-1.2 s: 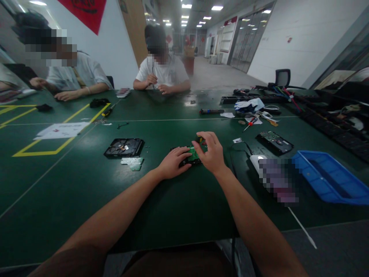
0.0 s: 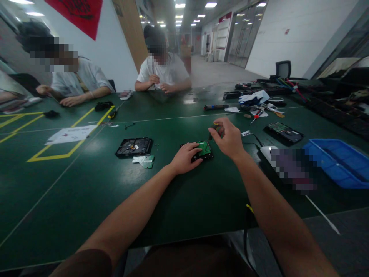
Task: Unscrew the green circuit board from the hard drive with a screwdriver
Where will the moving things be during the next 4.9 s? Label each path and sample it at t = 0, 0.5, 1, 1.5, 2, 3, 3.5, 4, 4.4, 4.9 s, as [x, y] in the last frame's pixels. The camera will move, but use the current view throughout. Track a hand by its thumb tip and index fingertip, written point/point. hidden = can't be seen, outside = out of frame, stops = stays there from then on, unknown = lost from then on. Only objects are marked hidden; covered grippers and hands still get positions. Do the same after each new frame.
black and yellow screwdriver: [217, 131] [212, 132] [211, 132] [212, 132] [211, 132] stops
right hand: [211, 128]/[214, 122] [208, 136]/[212, 124] [210, 135]/[213, 124] [211, 135]/[214, 124] [210, 136]/[213, 125] stops

